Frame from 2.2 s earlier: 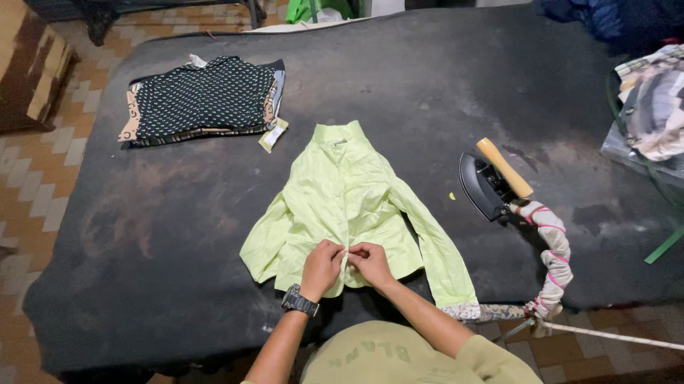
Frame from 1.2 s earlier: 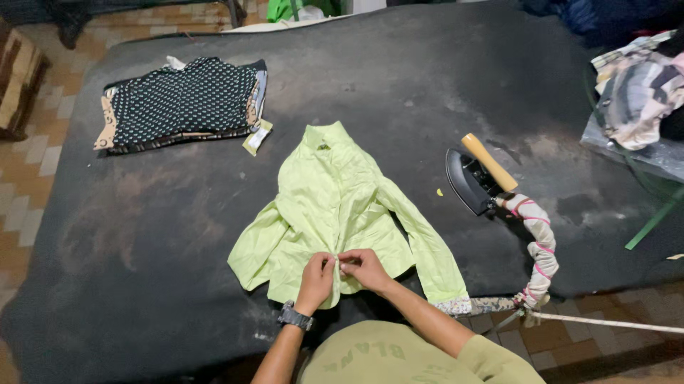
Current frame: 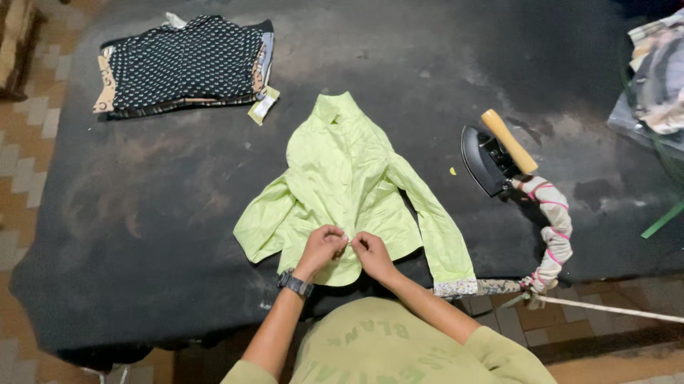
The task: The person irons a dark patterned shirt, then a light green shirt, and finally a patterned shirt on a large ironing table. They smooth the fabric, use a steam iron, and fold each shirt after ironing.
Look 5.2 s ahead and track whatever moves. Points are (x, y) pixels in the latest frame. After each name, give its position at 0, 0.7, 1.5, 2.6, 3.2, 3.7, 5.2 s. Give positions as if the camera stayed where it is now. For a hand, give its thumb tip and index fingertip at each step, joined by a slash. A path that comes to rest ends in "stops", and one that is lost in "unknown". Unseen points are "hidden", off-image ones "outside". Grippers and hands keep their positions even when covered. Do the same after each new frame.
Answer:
left hand: (347, 236)/(346, 234) (328, 214)/(322, 220) (331, 212)/(328, 210) (343, 220)/(345, 212) (345, 219)/(345, 215) (336, 213)/(330, 211) (338, 188)/(336, 186)
right hand: (349, 238)/(351, 243) (349, 221)/(353, 216) (342, 209)/(344, 207) (347, 216)/(349, 214) (346, 215)/(342, 213) (344, 223)/(343, 217) (337, 186)/(337, 178)

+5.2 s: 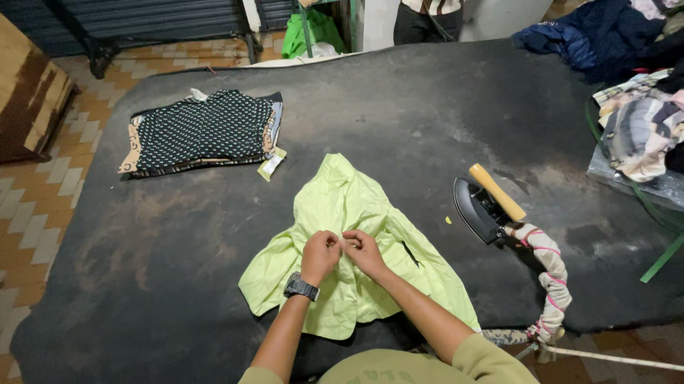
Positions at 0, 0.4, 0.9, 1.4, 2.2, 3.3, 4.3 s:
light green shirt: (342, 237) (343, 239) (343, 244) (348, 251) (334, 239) (352, 279) (352, 273)
left hand: (341, 240)/(339, 238) (348, 243)/(344, 243) (349, 245)/(347, 243) (303, 237)/(286, 230) (290, 298)/(277, 297) (257, 264)/(250, 258) (303, 202)/(296, 199)
right hand: (340, 238)/(339, 230) (349, 240)/(351, 234) (356, 243)/(354, 238) (412, 226)/(421, 218) (400, 279)/(409, 269) (378, 257)/(381, 238) (360, 201)/(363, 194)

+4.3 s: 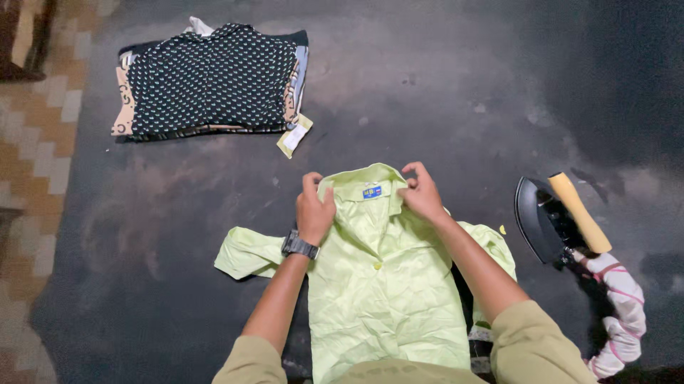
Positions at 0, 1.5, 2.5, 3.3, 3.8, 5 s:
left hand: (331, 186)/(323, 180) (369, 194)/(363, 174) (389, 166)/(382, 155) (336, 197)/(337, 187) (322, 193)/(317, 194) (318, 203)/(311, 185)
right hand: (398, 186)/(402, 176) (412, 197)/(415, 189) (377, 240)/(384, 212) (378, 250)/(375, 237) (370, 235)/(375, 210) (410, 179)/(425, 177)

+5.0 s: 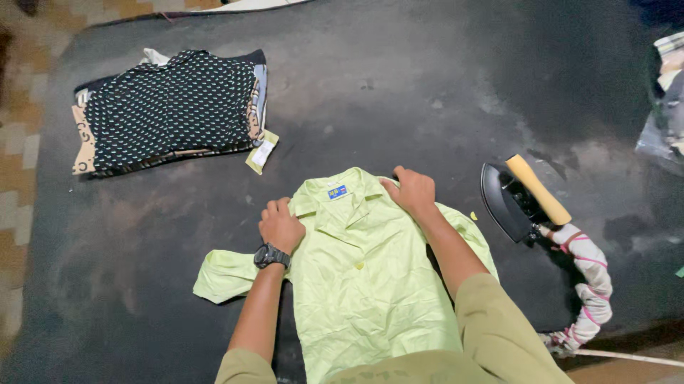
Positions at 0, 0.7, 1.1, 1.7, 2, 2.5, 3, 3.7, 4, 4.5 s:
light green shirt: (363, 269) (371, 263) (363, 253) (365, 247) (367, 248) (366, 254) (363, 257) (369, 262) (367, 269) (354, 285)
black steam iron with wooden handle: (519, 198) (519, 200) (518, 198) (518, 197) (519, 197) (519, 197) (413, 170) (359, 202) (329, 202) (319, 225)
left hand: (294, 216)/(284, 198) (376, 177)/(367, 173) (377, 174)/(364, 169) (370, 178)/(363, 165) (369, 182)/(365, 167) (376, 192)/(360, 171) (408, 330)/(409, 299) (409, 333)/(413, 310) (372, 318)/(372, 300) (289, 292)/(280, 283)
right hand: (380, 180)/(394, 176) (533, 197)/(547, 171) (530, 192)/(546, 170) (531, 192)/(546, 170) (531, 191)/(547, 172) (529, 188)/(546, 184) (412, 168)/(424, 149) (365, 195)/(367, 181) (343, 193)/(346, 182) (325, 227)/(317, 200)

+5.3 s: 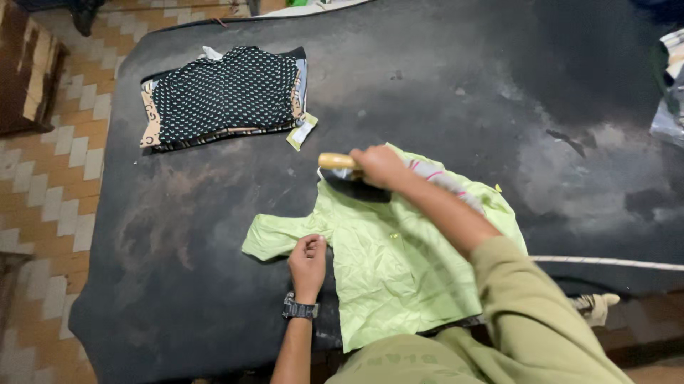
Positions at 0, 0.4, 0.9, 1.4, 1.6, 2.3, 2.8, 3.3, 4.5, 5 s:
black steam iron with wooden handle: (353, 178) (389, 161) (533, 132) (565, 137) (565, 137) (565, 137) (565, 137) (565, 137) (557, 133) (504, 171)
left hand: (323, 241)/(320, 240) (338, 241)/(332, 238) (344, 243)/(339, 242) (369, 230)/(367, 229) (301, 213)/(327, 212) (325, 269)/(316, 263) (290, 224)/(276, 218) (297, 223)/(280, 223) (305, 231)/(302, 227) (323, 234)/(319, 225)
right hand: (355, 175)/(357, 162) (392, 167)/(386, 147) (513, 157)/(528, 140) (535, 201)/(535, 190) (434, 235)/(427, 226) (430, 181)/(421, 176) (426, 177)/(427, 174) (438, 203)/(440, 192) (543, 147)/(576, 126) (512, 170)/(524, 163)

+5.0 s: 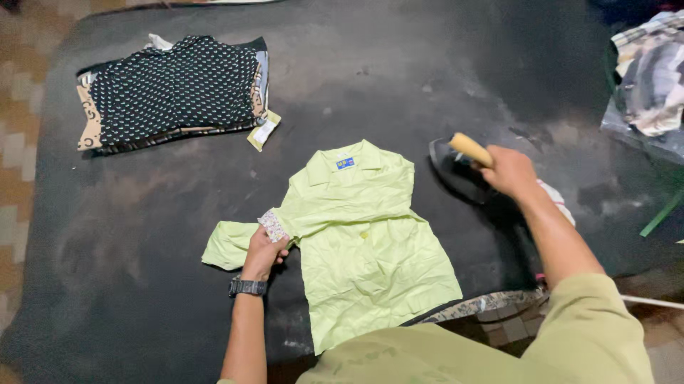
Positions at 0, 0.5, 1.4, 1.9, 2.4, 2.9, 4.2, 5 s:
black steam iron with wooden handle: (466, 167) (375, 205) (432, 178) (397, 184) (400, 188) (390, 186) (514, 167) (514, 167)
left hand: (288, 236)/(284, 226) (280, 243)/(271, 210) (271, 252)/(264, 251) (274, 237)/(263, 238) (344, 216)/(338, 202) (327, 227)/(322, 221) (250, 221)/(246, 223) (294, 205)/(294, 200)
right hand: (474, 166)/(485, 159) (377, 200)/(385, 189) (432, 182)/(445, 164) (401, 183)/(417, 170) (400, 183)/(407, 169) (393, 177)/(401, 168) (421, 182)/(425, 173) (447, 209)/(453, 209)

